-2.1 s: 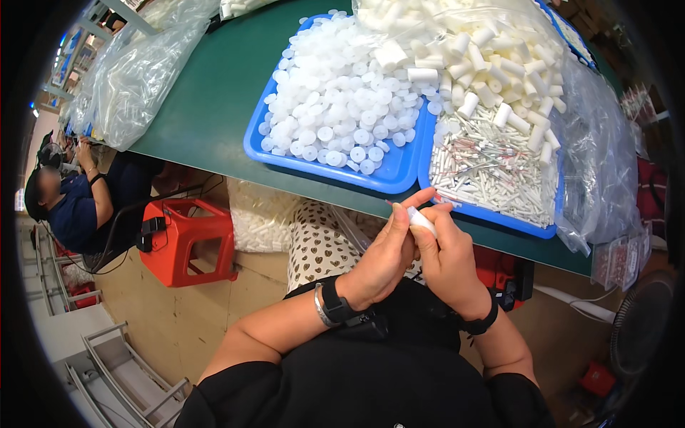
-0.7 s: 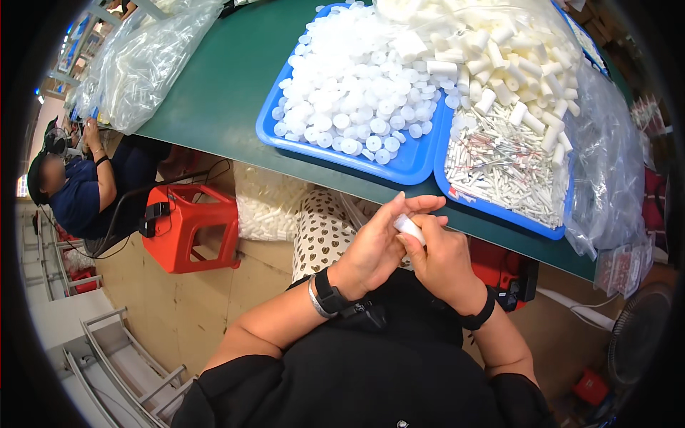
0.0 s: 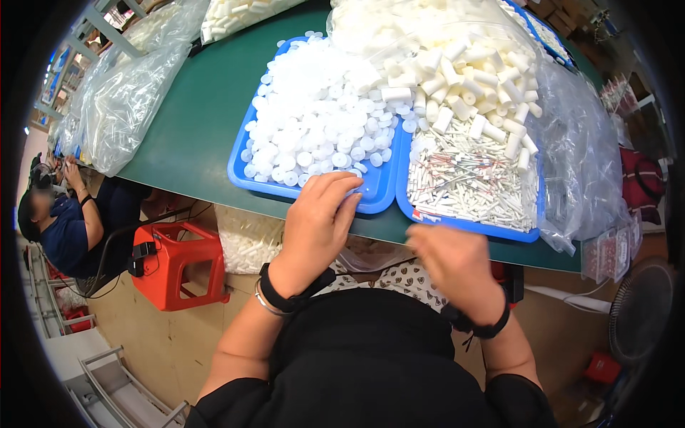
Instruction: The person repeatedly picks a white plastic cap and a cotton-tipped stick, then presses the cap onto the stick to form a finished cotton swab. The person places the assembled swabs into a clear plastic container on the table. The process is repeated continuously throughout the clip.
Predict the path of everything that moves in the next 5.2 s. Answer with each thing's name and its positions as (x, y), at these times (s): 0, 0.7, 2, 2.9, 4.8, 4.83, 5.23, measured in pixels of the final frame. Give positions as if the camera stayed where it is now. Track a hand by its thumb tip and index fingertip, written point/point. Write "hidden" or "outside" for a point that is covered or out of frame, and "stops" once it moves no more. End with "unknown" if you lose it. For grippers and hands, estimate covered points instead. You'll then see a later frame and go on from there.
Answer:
translucent round plastic cap: hidden hidden (401, 217) (413, 224) (410, 217) (411, 217) (413, 226)
thin white stick with wires: hidden (466, 187) (428, 230) (421, 226) (420, 221) (420, 222) (426, 235)
left hand: (355, 195)/(359, 180) (373, 168)/(366, 161) (396, 211)/(407, 201) (404, 217)/(419, 212) (401, 213)/(416, 205) (401, 213)/(416, 205) (407, 223)/(419, 214)
right hand: (416, 243)/(417, 233) (464, 192)/(469, 183) (445, 238)/(446, 227) (424, 234)/(421, 232) (428, 231)/(430, 216) (427, 232)/(431, 216) (426, 242)/(425, 216)

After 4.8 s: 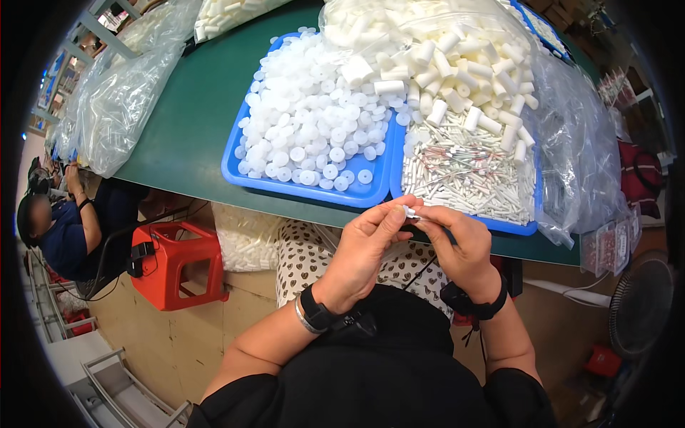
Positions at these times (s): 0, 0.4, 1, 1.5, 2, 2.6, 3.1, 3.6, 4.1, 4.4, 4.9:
translucent round plastic cap: (406, 211) (407, 219) (406, 217) (416, 209) (414, 218) (398, 218) (388, 219) (390, 228) (405, 232) (408, 226) (400, 237)
thin white stick with wires: (414, 215) (421, 229) (423, 236) (436, 229) (427, 227) (433, 243) (430, 231) hidden hidden hidden hidden
white foam cylinder: (520, 151) (520, 151) (521, 154) (439, 216) (429, 226) (416, 229) (407, 224) (404, 228) (418, 235) (422, 231) (409, 240)
left hand: (396, 207)/(410, 199) (401, 216)/(414, 207) (396, 208)/(414, 207) (404, 203)/(425, 202) (410, 220)/(423, 205) (412, 223)/(415, 214) (404, 215)/(417, 219) (412, 231)/(412, 217) (426, 241)/(437, 203) (402, 213)/(432, 202) (397, 220)/(427, 206)
right hand: (422, 226)/(425, 210) (421, 236)/(419, 209) (521, 153)/(527, 144) (437, 234)/(449, 217) (440, 229)/(438, 224) (539, 158)/(547, 152) (483, 222)/(487, 200) (431, 249)/(434, 226) (418, 246)/(420, 226) (419, 240)/(426, 223) (406, 246)/(412, 228)

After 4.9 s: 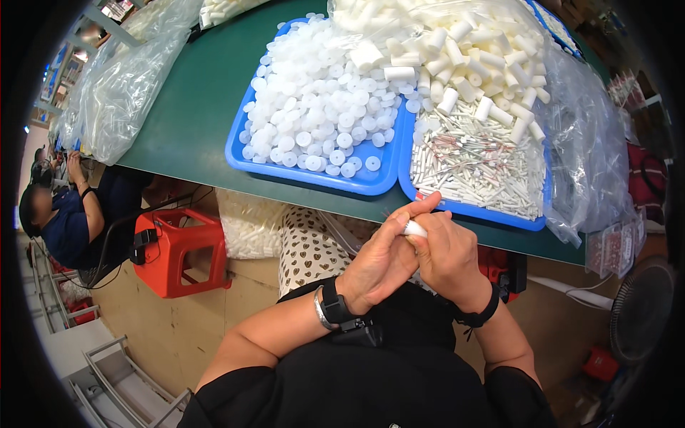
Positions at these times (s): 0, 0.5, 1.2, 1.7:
white foam cylinder: (416, 230) (416, 224) (408, 230) (396, 235)
left hand: (405, 209)/(436, 196) (395, 206)/(429, 194) (382, 196)/(417, 191) (380, 213)/(417, 219)
right hand: (413, 236)/(419, 218) (410, 231)/(418, 215) (421, 219)/(396, 232) (394, 243)/(391, 234)

